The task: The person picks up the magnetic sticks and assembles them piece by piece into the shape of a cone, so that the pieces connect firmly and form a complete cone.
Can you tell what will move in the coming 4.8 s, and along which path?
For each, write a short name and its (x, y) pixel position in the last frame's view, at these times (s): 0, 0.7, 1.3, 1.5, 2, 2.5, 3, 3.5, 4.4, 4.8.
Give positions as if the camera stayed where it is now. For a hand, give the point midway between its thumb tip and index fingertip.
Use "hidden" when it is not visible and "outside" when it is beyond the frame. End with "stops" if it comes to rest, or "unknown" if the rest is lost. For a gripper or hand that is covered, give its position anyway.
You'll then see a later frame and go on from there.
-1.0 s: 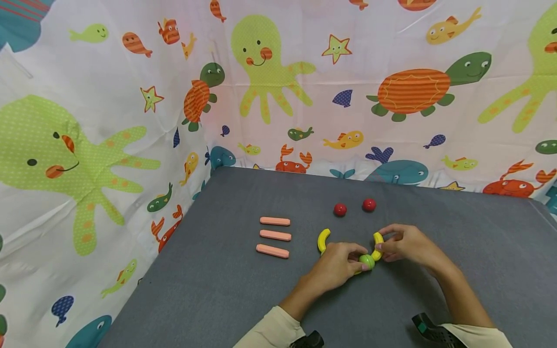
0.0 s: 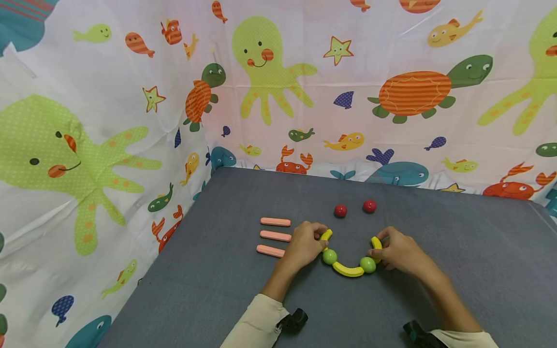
yellow curved magnetic stick: (325, 238) (339, 255) (347, 257) stops
yellow curved magnetic stick: (348, 272) (375, 278) (382, 280) stops
green magnetic ball: (367, 265) (388, 264) (392, 262) stops
green magnetic ball: (330, 256) (353, 271) (360, 276) stops
left hand: (329, 235) (342, 246) (350, 250) (350, 249) (350, 249) (352, 248) (340, 214) (339, 201) (343, 208) (343, 209)

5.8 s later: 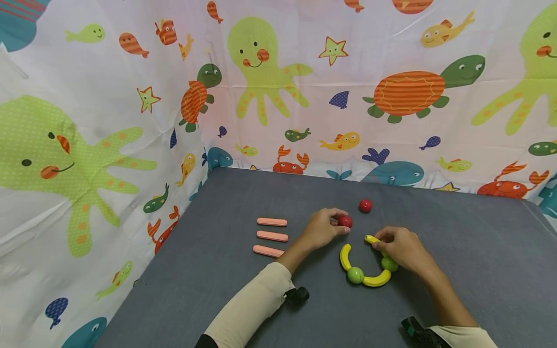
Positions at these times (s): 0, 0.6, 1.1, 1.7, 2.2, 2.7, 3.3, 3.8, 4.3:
red magnetic ball: (345, 222) (349, 232) (353, 236) stops
left hand: (350, 221) (352, 230) (356, 234) (357, 235) (356, 235) (351, 238) (349, 244) stops

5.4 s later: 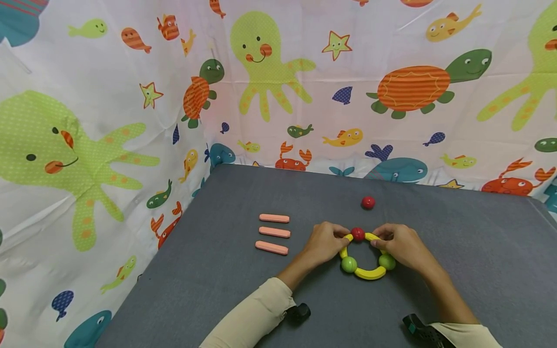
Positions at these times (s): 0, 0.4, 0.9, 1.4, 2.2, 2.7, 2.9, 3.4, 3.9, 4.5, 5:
yellow curved magnetic stick: (344, 246) (344, 246) (345, 245) (350, 237) (359, 232) (365, 232) (365, 233) (370, 231) (369, 233) stops
yellow curved magnetic stick: (370, 275) (370, 274) (369, 276) (355, 272) (345, 259) (346, 257) (346, 257) (344, 249) (341, 246) (337, 244) (335, 242)
yellow curved magnetic stick: (375, 239) (375, 238) (376, 239) (384, 256) (382, 260) (383, 262) (383, 262) (380, 263) (374, 266) (366, 267) (363, 267)
green magnetic ball: (386, 262) (387, 262) (387, 264) (377, 273) (365, 270) (365, 269) (365, 269) (359, 264) (352, 263) (343, 260) (341, 259)
green magnetic ball: (349, 265) (348, 264) (349, 263) (341, 253) (342, 238) (345, 236) (346, 237) (350, 231) stops
red magnetic ball: (358, 234) (359, 234) (361, 235) (369, 236) (377, 240) (381, 241) (381, 242) (384, 244) (383, 249) (379, 254) (377, 254)
pink straight magnetic stick: (272, 247) (272, 247) (272, 247) (272, 247) (272, 247) (272, 248) (272, 249) (277, 247) (293, 230) (304, 223) (318, 214)
left hand: (352, 236) (351, 235) (348, 233) (332, 236) (282, 233) (271, 238) (272, 242) (277, 243) (293, 232) (308, 229) (322, 220)
right hand: (372, 239) (369, 234) (361, 233) (366, 234) (373, 238) (376, 239) (377, 240) (380, 241) (380, 246) (376, 252) (375, 253)

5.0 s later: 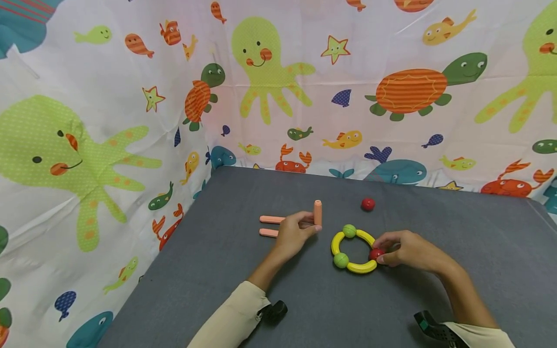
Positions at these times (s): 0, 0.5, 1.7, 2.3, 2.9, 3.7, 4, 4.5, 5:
yellow curved magnetic stick: (335, 244) (334, 242) (335, 243) (334, 242) (335, 240) (343, 232) stops
yellow curved magnetic stick: (363, 268) (360, 267) (360, 267) (360, 267) (361, 266) (365, 260) (365, 261) (359, 260) (355, 260)
green magnetic ball: (340, 260) (339, 259) (339, 259) (338, 259) (340, 257) (344, 249) (344, 249) (341, 246) (337, 244)
green magnetic ball: (349, 231) (348, 230) (349, 232) (348, 230) (349, 229) (359, 224) stops
pink straight magnetic stick: (318, 215) (339, 214) (352, 217) (352, 217) (353, 215) (363, 210) stops
pink straight magnetic stick: (270, 233) (270, 233) (270, 233) (270, 233) (270, 233) (276, 234) (275, 234) (276, 237) (283, 223)
left hand: (322, 221) (342, 219) (353, 222) (342, 224) (311, 222) (273, 227) (273, 230) (275, 234) (286, 227)

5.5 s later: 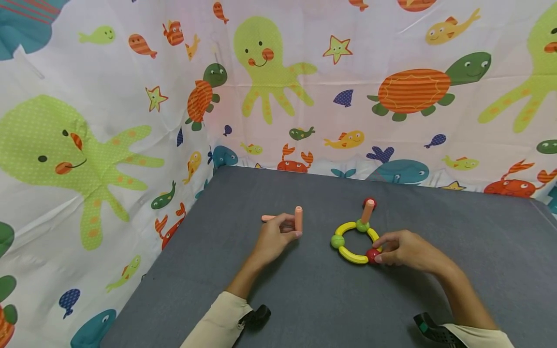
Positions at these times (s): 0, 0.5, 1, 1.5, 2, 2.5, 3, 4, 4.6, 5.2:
yellow curved magnetic stick: (374, 236) (371, 236) (370, 237) (370, 237) (370, 237) (371, 241) (371, 242) (368, 259) (357, 260) (354, 258)
yellow curved magnetic stick: (346, 227) (344, 225) (344, 223) (346, 223) (346, 223) (347, 223) (346, 223) (361, 228) (366, 231) (367, 231)
yellow curved magnetic stick: (352, 257) (345, 254) (341, 251) (340, 251) (341, 251) (341, 251) (341, 251) (337, 242) (337, 234) (336, 232)
green magnetic ball: (338, 242) (334, 236) (332, 234) (332, 234) (333, 234) (333, 233) (332, 233) (343, 227) (351, 224) (352, 224)
green magnetic ball: (362, 226) (362, 227) (362, 226) (362, 226) (363, 226) (362, 226) (362, 226) (375, 240) (373, 249) (372, 251)
red magnetic ball: (373, 255) (366, 256) (361, 255) (361, 255) (362, 255) (362, 256) (362, 256) (347, 257) (338, 250) (336, 247)
pink straight magnetic stick: (367, 212) (367, 211) (367, 212) (367, 212) (367, 212) (367, 212) (367, 214) (380, 229) (380, 237) (377, 237)
pink straight magnetic stick: (298, 220) (320, 217) (331, 214) (335, 216) (337, 218) (336, 218) (337, 217) (346, 212) (353, 207) (355, 207)
left hand: (302, 226) (322, 223) (334, 220) (338, 222) (338, 224) (337, 230) (336, 230) (345, 222) (352, 219) (349, 218)
right hand: (374, 253) (368, 253) (364, 254) (364, 254) (364, 254) (369, 228) (362, 224) (373, 237) (371, 248) (370, 250)

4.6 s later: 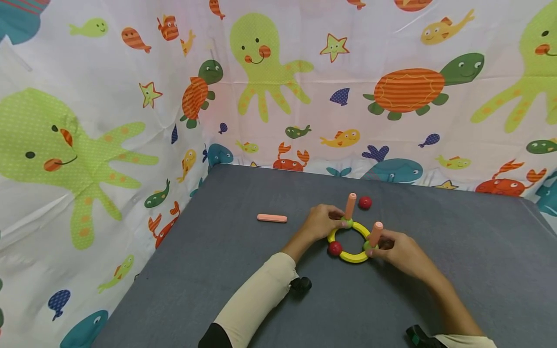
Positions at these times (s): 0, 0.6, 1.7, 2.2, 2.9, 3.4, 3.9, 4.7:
yellow curved magnetic stick: (333, 233) (332, 231) (333, 228) (332, 227) (333, 227) (338, 222) stops
red magnetic ball: (334, 248) (332, 245) (332, 245) (332, 245) (331, 245) (332, 237) stops
pink straight magnetic stick: (272, 217) (272, 217) hidden (277, 218) (276, 218) (290, 210) (314, 215) (331, 218)
left hand: (348, 218) (345, 216) (296, 207) (279, 211) (277, 216) (291, 210) (316, 216) (334, 220)

